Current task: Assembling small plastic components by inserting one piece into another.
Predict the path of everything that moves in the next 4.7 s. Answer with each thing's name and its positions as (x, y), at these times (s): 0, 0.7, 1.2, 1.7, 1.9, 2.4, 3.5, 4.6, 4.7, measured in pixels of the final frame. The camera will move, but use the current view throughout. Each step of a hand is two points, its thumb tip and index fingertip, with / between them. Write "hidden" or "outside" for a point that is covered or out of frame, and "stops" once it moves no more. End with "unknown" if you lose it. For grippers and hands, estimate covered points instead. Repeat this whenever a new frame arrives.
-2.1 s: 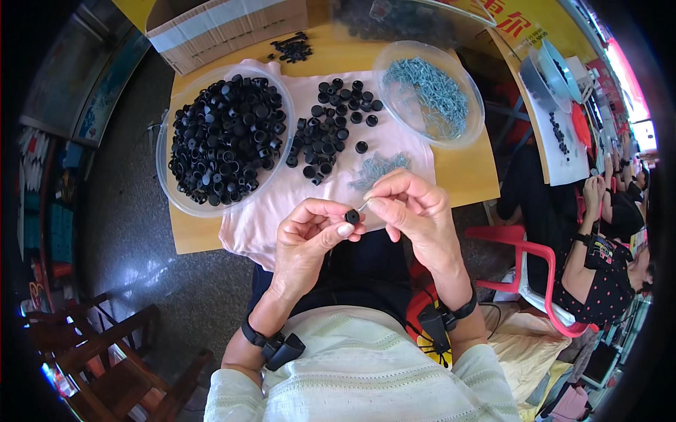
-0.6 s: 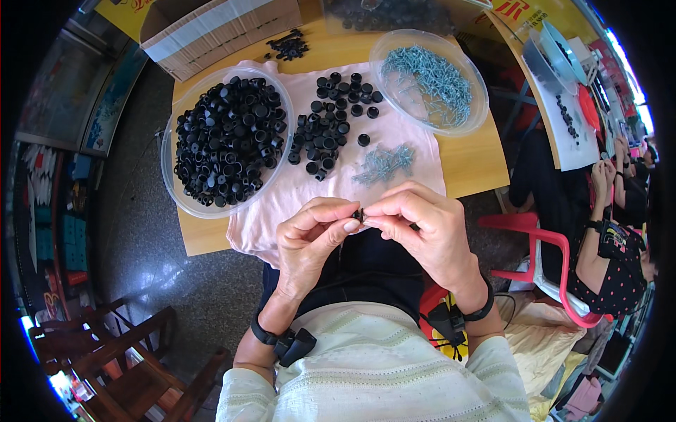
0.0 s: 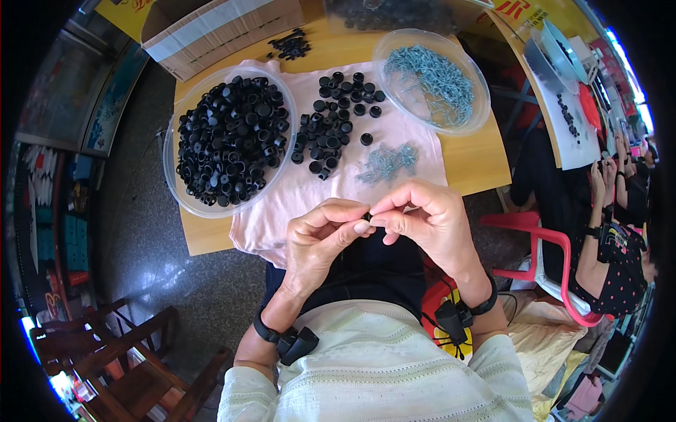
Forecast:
black plastic insert disc: (368, 216) (367, 209) (365, 207) (363, 197) (368, 200) (367, 195) (382, 192) (395, 230) (381, 249)
thin metal wire clip: (371, 211) (373, 207) hidden hidden hidden hidden hidden (386, 230) (370, 250)
black plastic cap: hidden hidden hidden hidden hidden hidden hidden (363, 200) (359, 224)
left hand: (360, 227)/(364, 212) (356, 214)/(359, 203) (355, 212)/(356, 189) (349, 203)/(358, 189) (353, 205)/(363, 191) (352, 197)/(363, 189) (368, 193)/(377, 186) (363, 214)/(360, 190) (356, 237)/(357, 206)
right hand: (383, 217)/(382, 214) (386, 209)/(382, 197) (381, 214)/(380, 203) (372, 213)/(383, 194) (376, 209)/(384, 196) (378, 201)/(382, 190) (393, 201)/(400, 186) (395, 235)/(406, 215) (382, 254)/(389, 238)

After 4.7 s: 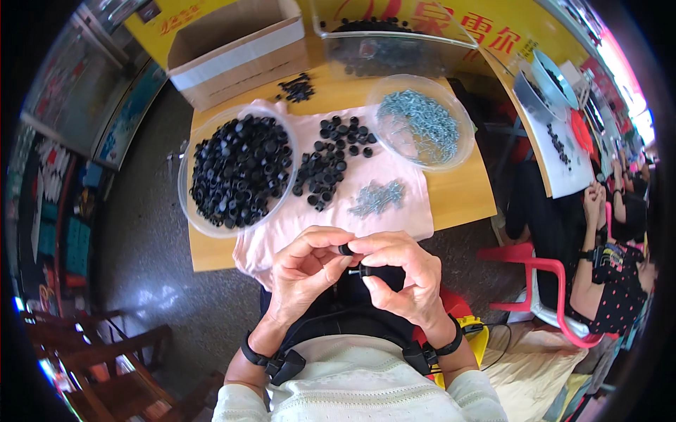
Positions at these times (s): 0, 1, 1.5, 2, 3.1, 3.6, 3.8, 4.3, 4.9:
black plastic insert disc: (364, 271) (354, 256) (352, 238) (353, 239) (347, 246) (352, 242) stops
thin metal wire clip: (355, 271) (344, 259) (343, 241) (344, 243) hidden hidden hidden hidden hidden
black plastic cap: (346, 249) (327, 262) (327, 247) (329, 250) (340, 246) (342, 245) (342, 244) (346, 244) (347, 241)
left hand: (344, 261)/(344, 233) (325, 274)/(322, 255) (322, 258)/(321, 236) (324, 261)/(323, 241) (333, 255)/(333, 235) (336, 255)/(335, 236) (336, 254)/(336, 233) (340, 256)/(339, 238) (344, 255)/(346, 240)
right hand: (366, 276)/(370, 260) (361, 264)/(357, 248) (359, 245)/(354, 230) (361, 245)/(354, 231) (356, 257)/(354, 240) (359, 252)/(359, 235) stops

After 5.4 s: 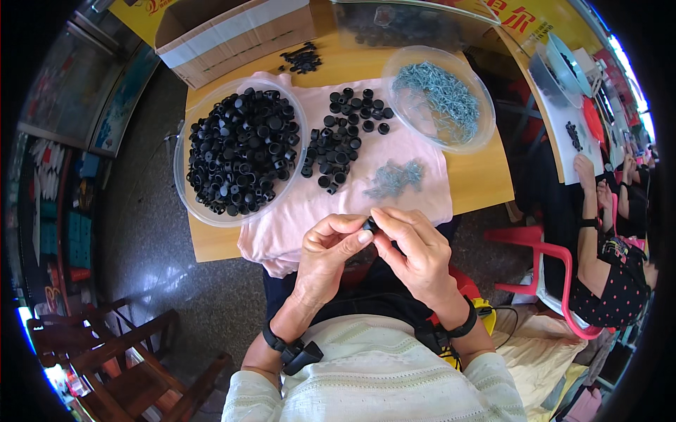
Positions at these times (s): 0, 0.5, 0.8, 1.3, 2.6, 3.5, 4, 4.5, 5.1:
black plastic insert disc: (373, 224) (376, 222) (381, 184) hidden hidden hidden hidden hidden hidden
black plastic cap: (369, 224) (374, 223) (380, 185) hidden hidden hidden hidden hidden hidden
black plastic insert disc: hidden hidden hidden hidden hidden (357, 185) (391, 232) (400, 239) (414, 211)
left hand: (364, 237)/(360, 225) (365, 233)/(363, 225) (350, 225)/(348, 209) (330, 205)/(329, 190) (331, 207)/(329, 196) (338, 212)/(338, 202) (383, 237)/(378, 220) (391, 243)/(389, 234) (392, 198)/(399, 191)
right hand: (381, 236)/(380, 211) (377, 240)/(386, 216) (394, 193)/(401, 174) outside (357, 177)/(360, 168) (363, 195)/(369, 184) (399, 244)/(400, 227) (411, 245)/(408, 231) (420, 220)/(426, 212)

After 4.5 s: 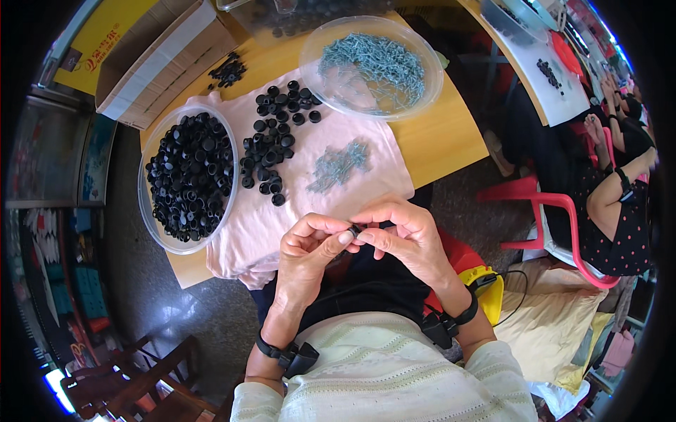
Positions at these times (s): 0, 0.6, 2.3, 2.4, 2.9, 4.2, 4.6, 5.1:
black plastic insert disc: (354, 230) (369, 195) (368, 192) (369, 192) hidden (366, 192) stops
thin metal wire clip: hidden hidden (329, 157) (329, 157) (340, 170) (314, 175) (322, 198) (303, 215)
left hand: (345, 236)/(343, 226) (343, 186)/(347, 177) (322, 164)/(326, 156) (321, 163)/(325, 155) (333, 175)/(338, 168) (306, 180)/(312, 169) (313, 207)/(322, 194) (308, 215)/(317, 207)
right hand: (366, 234)/(360, 220) (380, 202)/(382, 193) (372, 201)/(381, 194) (372, 201)/(381, 193) (349, 175)/(349, 169) (362, 176)/(363, 171) (382, 193)/(381, 179) (376, 202)/(375, 189)

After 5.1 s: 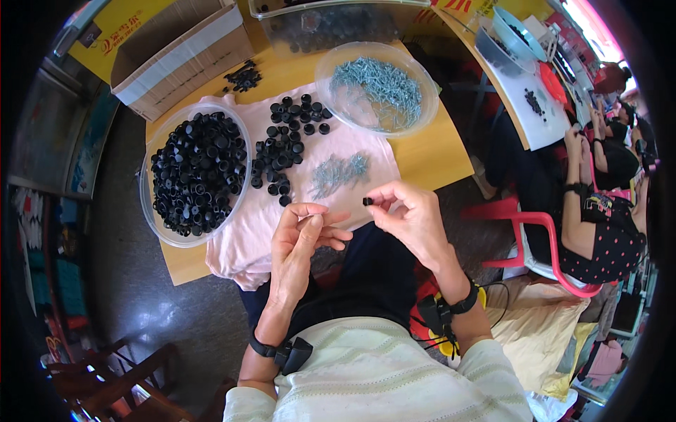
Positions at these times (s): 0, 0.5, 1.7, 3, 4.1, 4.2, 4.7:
black plastic insert disc: (368, 200) (362, 213) (335, 222) (337, 236) (346, 225) (342, 228) (332, 227)
thin metal wire clip: (308, 216) (342, 221) hidden (329, 241) (337, 228) (332, 230) hidden
left hand: (315, 216)/(322, 210) (331, 232)/(328, 222) (323, 234)/(320, 223) (320, 241)/(314, 218) (316, 241)/(315, 223) (311, 241)/(312, 222) (309, 239)/(310, 218)
right hand: (374, 210)/(374, 198) (374, 214)/(362, 209) (346, 223)/(340, 220) (345, 243)/(338, 226) (358, 229)/(351, 221) (351, 235)/(347, 223) (339, 238)/(343, 228)

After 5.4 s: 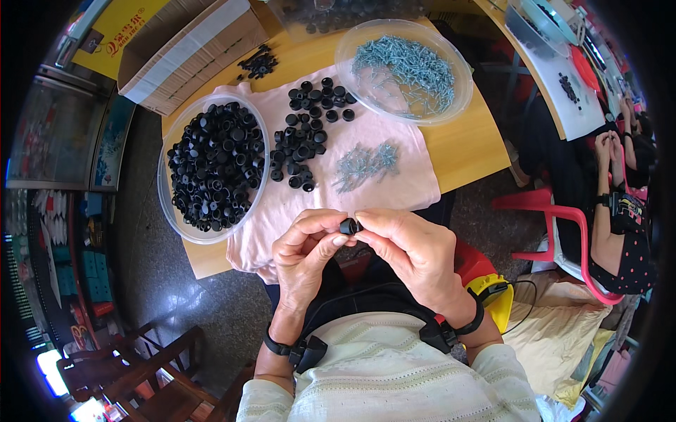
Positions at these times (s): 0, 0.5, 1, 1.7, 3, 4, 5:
black plastic cap: (348, 226) (348, 225) (344, 218) (345, 214) (342, 215) (349, 213) (341, 207)
black plastic insert disc: (356, 225) (357, 224) (351, 218) (351, 212) (348, 214) (353, 209) (343, 204)
left hand: (343, 239)/(340, 219) (344, 238)/(344, 219) (343, 231)/(336, 212) (341, 226)/(335, 216) (338, 228)/(334, 213) (347, 227)/(340, 213) (338, 221)/(331, 211)
right hand: (366, 238)/(368, 217) (366, 237)/(367, 219) (362, 233)/(363, 210) (358, 226)/(357, 201) (364, 231)/(358, 203) (364, 215)/(366, 208) (353, 220)/(353, 202)

